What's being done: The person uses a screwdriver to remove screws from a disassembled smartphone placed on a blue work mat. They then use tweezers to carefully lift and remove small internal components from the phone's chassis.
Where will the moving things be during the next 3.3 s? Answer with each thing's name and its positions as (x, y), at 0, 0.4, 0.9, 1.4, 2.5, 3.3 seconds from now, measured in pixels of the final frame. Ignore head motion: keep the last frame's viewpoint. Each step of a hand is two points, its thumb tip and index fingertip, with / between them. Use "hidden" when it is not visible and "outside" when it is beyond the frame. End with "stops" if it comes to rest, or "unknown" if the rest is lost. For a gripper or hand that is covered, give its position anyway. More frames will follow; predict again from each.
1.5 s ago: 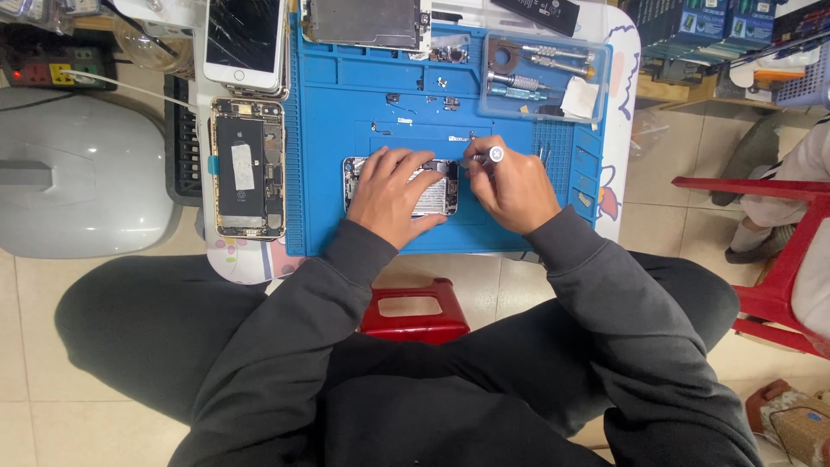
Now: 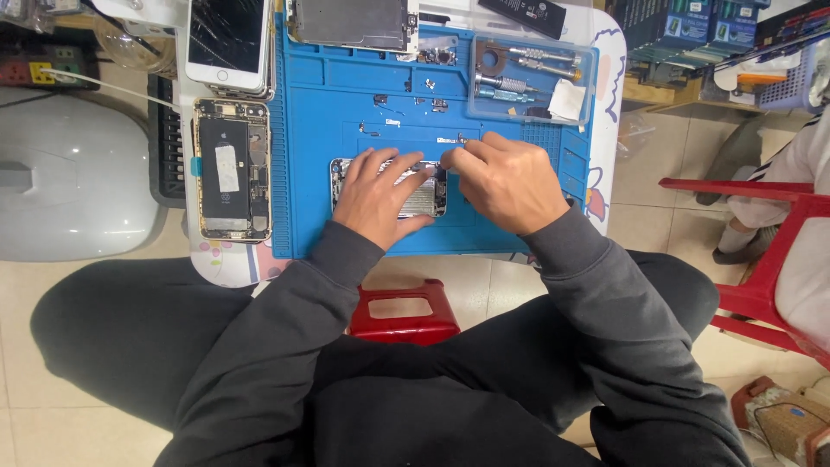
silver precision screwdriver: (441, 165) (451, 167) (457, 165) (464, 164) (460, 168) (457, 174)
right hand: (459, 160)/(458, 167) (465, 160)/(463, 168) (463, 163)/(455, 166) (459, 161)/(457, 149) (458, 170)/(451, 152) (462, 171)/(454, 169)

